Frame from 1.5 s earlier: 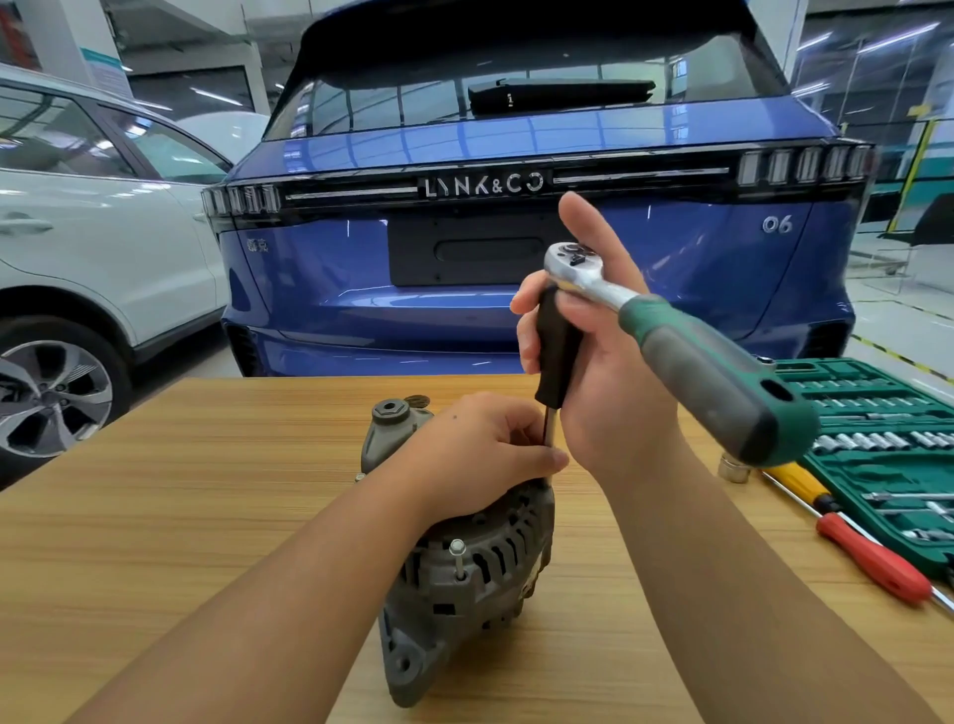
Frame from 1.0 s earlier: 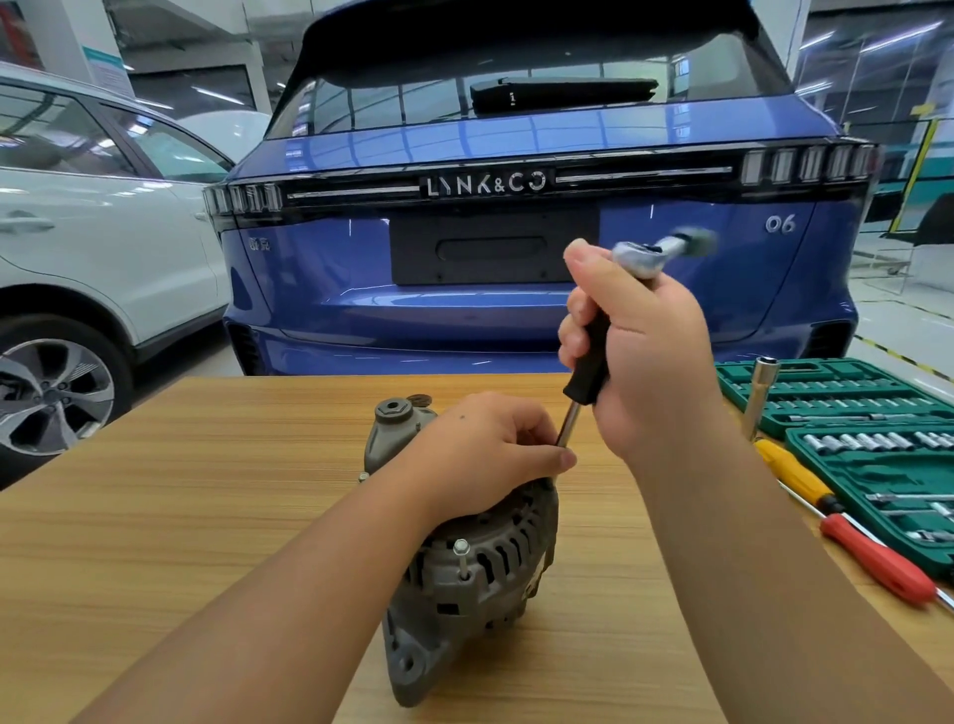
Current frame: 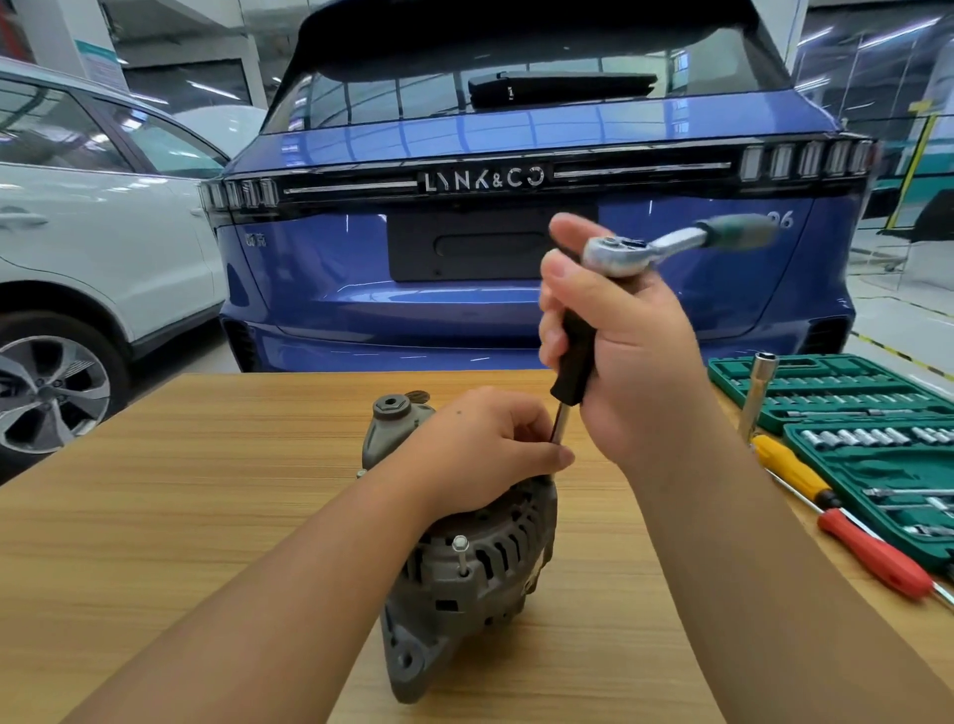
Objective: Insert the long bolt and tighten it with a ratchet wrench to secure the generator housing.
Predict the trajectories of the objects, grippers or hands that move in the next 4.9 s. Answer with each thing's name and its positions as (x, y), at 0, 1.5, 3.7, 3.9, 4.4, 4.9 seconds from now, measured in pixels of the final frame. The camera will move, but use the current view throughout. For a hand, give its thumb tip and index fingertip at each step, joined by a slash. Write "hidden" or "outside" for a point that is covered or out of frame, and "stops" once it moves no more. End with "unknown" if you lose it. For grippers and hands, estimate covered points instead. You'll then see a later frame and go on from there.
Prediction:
green-handled ratchet wrench with black extension driver: (644, 251) (676, 285) (513, 224) (499, 221) (464, 264) (490, 250)
grey metal generator (alternator): (461, 534) (462, 536) (460, 554) (451, 557) (447, 582) (448, 580)
left hand: (574, 448)/(559, 457) (570, 445)/(556, 452) (491, 420)/(501, 437) (522, 474)/(520, 516) (517, 459)/(516, 523) (519, 466)/(517, 518)
right hand: (541, 264)/(547, 234) (543, 264)/(553, 223) (514, 169)/(425, 262) (494, 171)/(421, 272) (457, 195)/(423, 274) (505, 203)/(455, 241)

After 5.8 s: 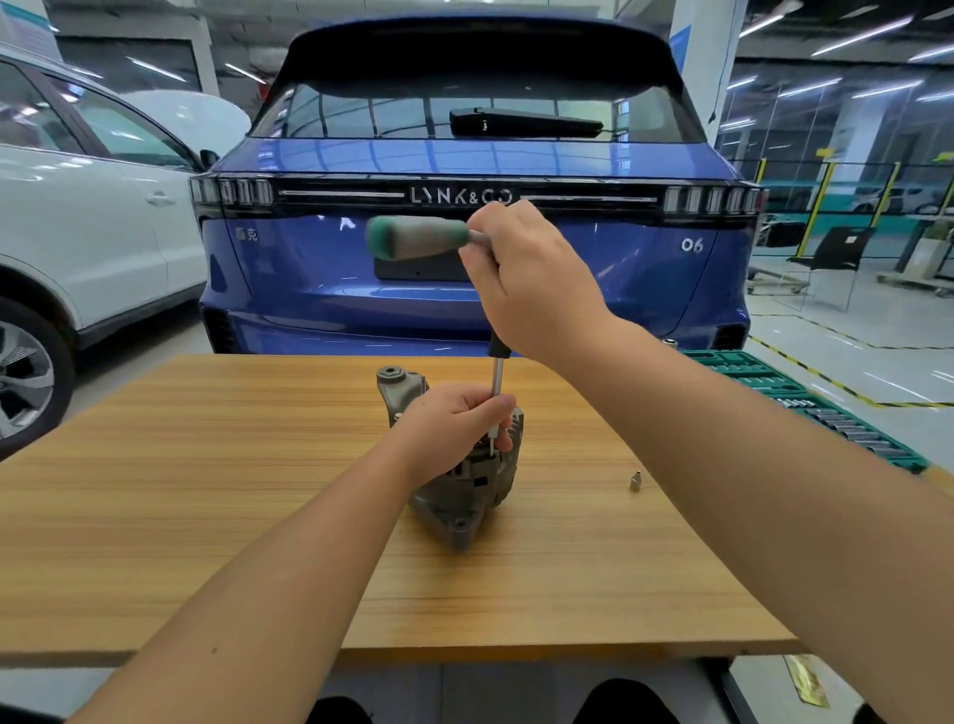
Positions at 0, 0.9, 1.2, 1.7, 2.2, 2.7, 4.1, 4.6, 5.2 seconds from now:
green-handled ratchet wrench with black extension driver: (465, 236) (512, 254) (505, 248) (401, 244) (495, 262) (427, 242) (468, 237) (453, 226) (464, 233)
left hand: (510, 392)/(510, 429) (512, 398)/(512, 427) (510, 398)/(516, 427) (513, 384)/(509, 435) (516, 395)/(515, 409) (508, 403)/(507, 410) (507, 416)/(510, 418) stops
right hand: (467, 243)/(470, 249) (508, 223)/(486, 225) (490, 230)/(471, 207) (421, 234)/(442, 257) (467, 232)/(452, 238) (444, 252)/(438, 231) (491, 244)/(464, 223) (472, 230)/(481, 259) (491, 244)/(476, 236)

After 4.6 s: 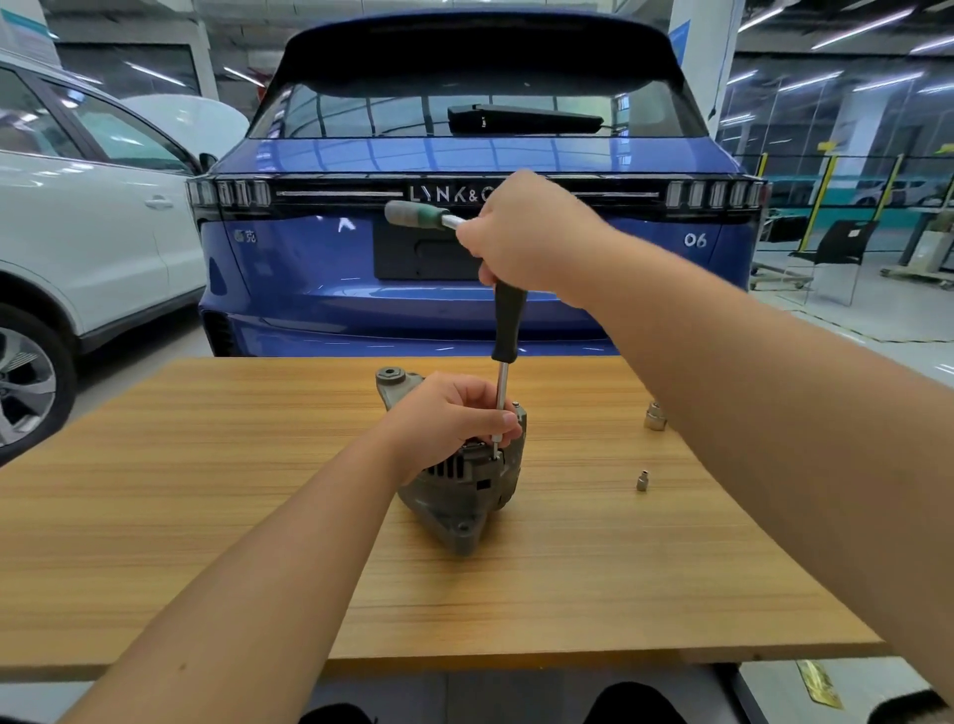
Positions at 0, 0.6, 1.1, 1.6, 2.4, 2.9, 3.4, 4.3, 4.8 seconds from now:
green-handled ratchet wrench with black extension driver: (452, 221) (463, 228) (425, 242) (500, 256) (443, 254) (471, 222) (551, 239) (436, 227) (548, 239)
right hand: (471, 225)/(481, 255) (491, 239)/(476, 231) (453, 245)/(438, 223) (470, 240)/(461, 254) (459, 260)/(449, 220) (493, 226)/(514, 240) (503, 230)/(502, 240) (461, 234)/(487, 266) (506, 225)/(492, 208)

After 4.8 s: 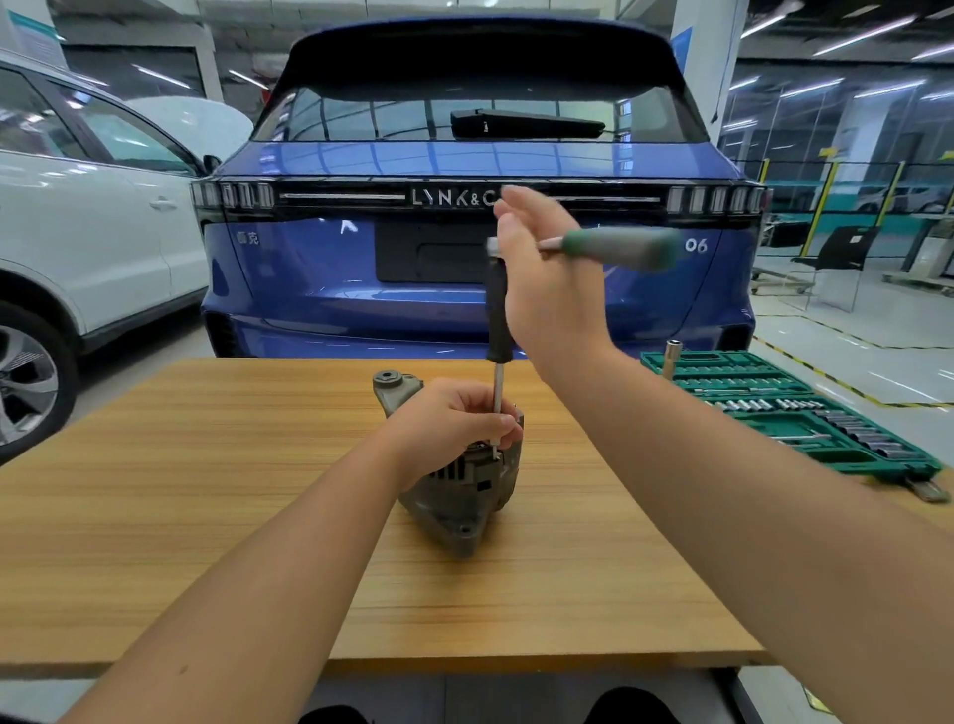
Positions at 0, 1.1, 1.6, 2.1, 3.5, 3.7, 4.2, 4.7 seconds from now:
green-handled ratchet wrench with black extension driver: (549, 243) (521, 263) (444, 251) (450, 232) (447, 237) (518, 263) (484, 247) (473, 235)
right hand: (507, 230)/(493, 212) (485, 244)/(473, 244) (464, 263)/(454, 252) (474, 232)/(507, 272) (471, 246)/(489, 283) (488, 246)/(478, 250) (507, 255)/(492, 234) (498, 240)/(491, 272)

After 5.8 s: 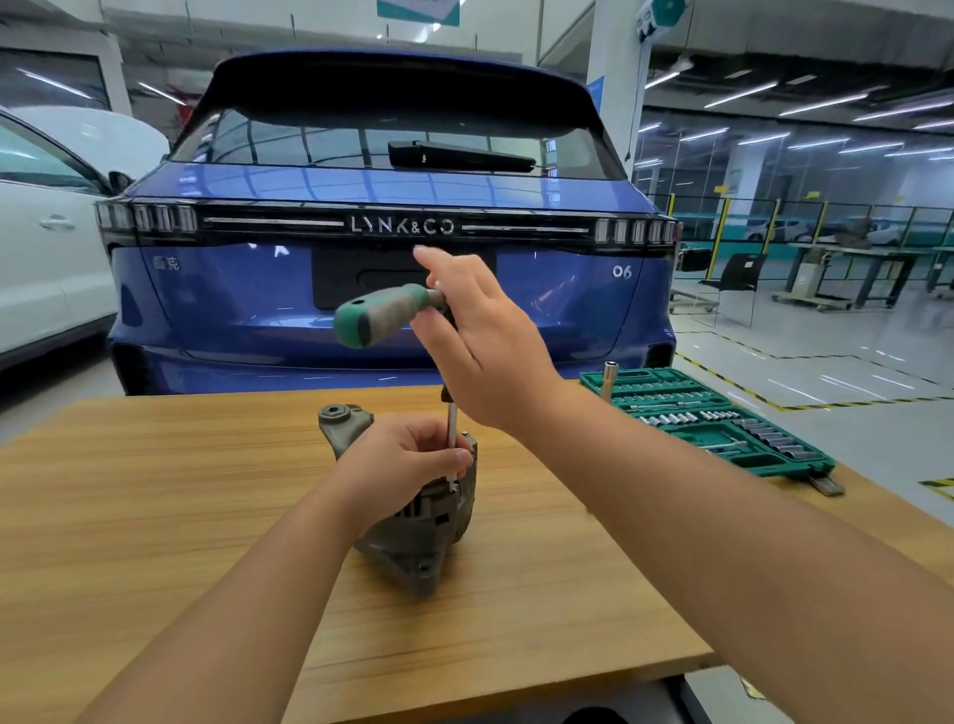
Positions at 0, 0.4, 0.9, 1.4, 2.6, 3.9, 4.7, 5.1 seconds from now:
green-handled ratchet wrench with black extension driver: (422, 300) (380, 276) (472, 288) (419, 294) (458, 288) (428, 298) (408, 269) (470, 303)
right hand: (421, 298)/(418, 255) (404, 278)/(444, 316) (467, 257)/(458, 260) (399, 307)/(404, 270) (456, 258)/(453, 249) (437, 292)/(417, 285) (433, 280)/(442, 305) (459, 275)/(442, 275)

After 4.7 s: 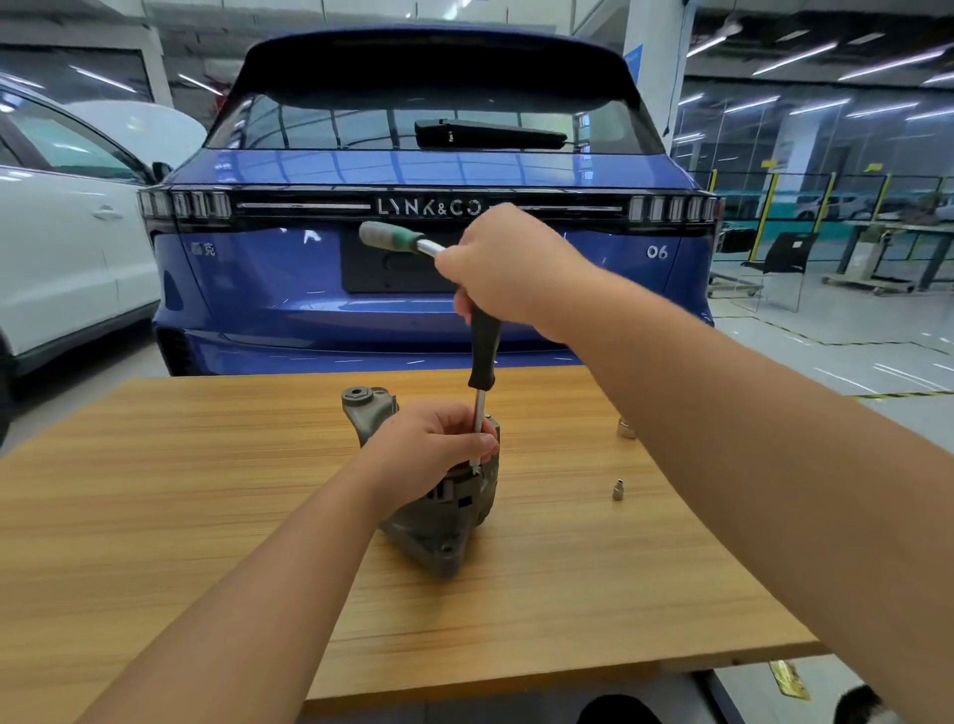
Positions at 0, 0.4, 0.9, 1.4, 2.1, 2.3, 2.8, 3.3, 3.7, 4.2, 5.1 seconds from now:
green-handled ratchet wrench with black extension driver: (428, 248) (492, 283) (394, 284) (451, 248) (457, 276) (444, 285) (505, 284) (451, 289) (421, 276) (510, 285) (439, 266)
grey metal generator (alternator): (438, 490) (437, 491) (438, 491) (438, 492) (438, 491) (439, 490) (439, 490) (441, 491) (440, 490) (441, 490) (435, 470)
left hand: (494, 435)/(507, 432) (494, 434)/(508, 429) (490, 436)/(500, 444) (494, 439)/(507, 436) (494, 438)/(502, 442) (495, 438)/(506, 435) (497, 439)/(509, 427) (494, 438)/(507, 435) (497, 439)/(508, 434) (503, 433)/(513, 417) (493, 381)/(477, 400)
right hand: (453, 259)/(463, 284) (481, 254)/(463, 254) (433, 290)/(420, 270) (468, 265)/(464, 284) (444, 274)/(449, 270) (447, 285)/(432, 253) (491, 252)/(469, 259) (447, 286)/(437, 285) (440, 275)/(435, 287) (484, 257)/(469, 263) (455, 267)/(454, 269)

